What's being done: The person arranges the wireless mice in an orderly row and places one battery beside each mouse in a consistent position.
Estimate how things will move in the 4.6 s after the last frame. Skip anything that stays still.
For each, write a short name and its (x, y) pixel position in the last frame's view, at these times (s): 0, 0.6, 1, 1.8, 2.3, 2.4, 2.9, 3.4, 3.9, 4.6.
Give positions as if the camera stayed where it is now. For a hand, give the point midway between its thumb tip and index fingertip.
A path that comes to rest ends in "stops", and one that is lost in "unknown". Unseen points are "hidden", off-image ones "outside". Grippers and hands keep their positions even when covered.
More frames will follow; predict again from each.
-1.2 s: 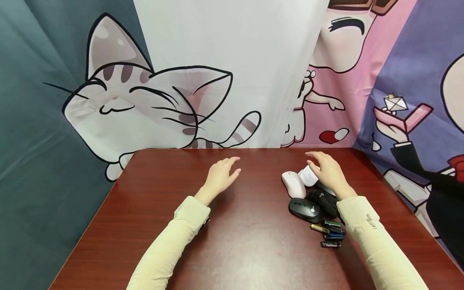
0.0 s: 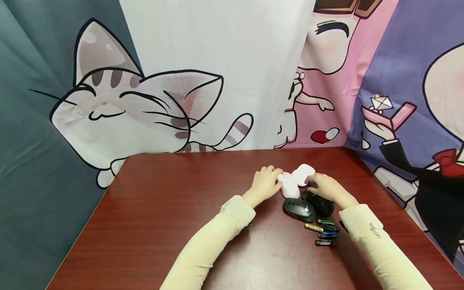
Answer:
pale pink wireless mouse: (289, 185) (289, 185) (289, 183) hidden hidden hidden (259, 168) (229, 163) (206, 163) (188, 173)
left hand: (282, 178) (292, 175) (298, 184) (296, 185) (293, 183) (292, 183) (268, 173) (234, 165) (211, 163) (192, 170)
right hand: (308, 188) (308, 189) (311, 191) (311, 190) (311, 190) (311, 191) (310, 191) (307, 192) (303, 192) (302, 195)

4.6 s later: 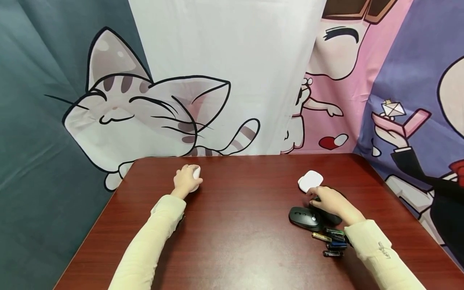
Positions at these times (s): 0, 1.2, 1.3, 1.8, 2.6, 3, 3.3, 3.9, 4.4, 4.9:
left hand: (198, 174) (199, 179) (199, 179) (197, 180) (197, 179) (197, 178) (197, 177) (188, 176) (178, 173) (171, 176)
right hand: (309, 202) (309, 204) (309, 204) (310, 205) (300, 206) (300, 216) stops

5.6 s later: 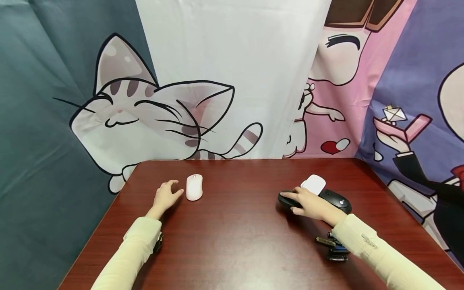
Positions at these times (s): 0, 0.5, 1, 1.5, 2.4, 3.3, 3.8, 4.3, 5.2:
black wireless mouse: (291, 201) (272, 191) (249, 179) (238, 175) (231, 181) (230, 183) stops
right hand: (287, 202) (267, 189) (243, 177) (234, 171) (226, 177) (226, 179) (231, 167) (245, 164) (258, 157)

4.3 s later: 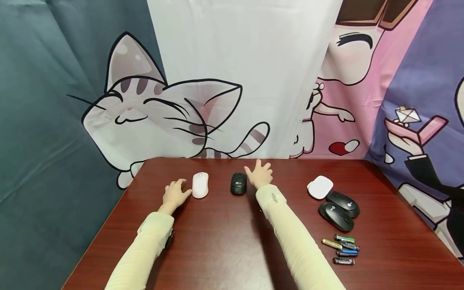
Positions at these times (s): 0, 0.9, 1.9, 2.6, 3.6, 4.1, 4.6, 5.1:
left hand: (186, 186) (190, 180) (220, 181) (263, 184) (318, 190) (328, 184) (330, 187) (328, 190)
right hand: (251, 164) (264, 157) (325, 167) (340, 200) stops

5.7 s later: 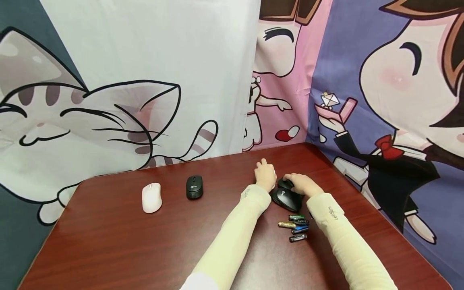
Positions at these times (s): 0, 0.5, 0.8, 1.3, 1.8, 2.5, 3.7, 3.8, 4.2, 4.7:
flat white wireless mouse: (266, 171) (265, 173) (262, 174) (250, 169) (236, 168) (225, 176) (227, 176) (228, 177) (229, 180) (229, 180)
left hand: (274, 173) (274, 177) (272, 179) (260, 174) (242, 172) (235, 177) (236, 176) (236, 175) (233, 171) (215, 159)

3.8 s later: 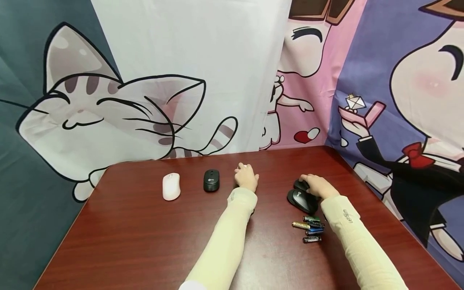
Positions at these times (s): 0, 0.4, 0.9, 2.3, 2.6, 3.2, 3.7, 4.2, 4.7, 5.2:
black wireless mouse: (304, 186) (304, 186) (304, 186) (304, 186) (304, 187) (306, 185) (305, 185) (296, 173) (262, 174) (224, 178)
left hand: (252, 173) (250, 168) (234, 155) (156, 169) (146, 173) (146, 175) (141, 181) (140, 185) (137, 190) (137, 190)
right hand: (305, 188) (305, 188) (304, 188) (304, 189) (304, 189) (303, 189) (300, 187) (290, 173) (256, 171) (214, 173)

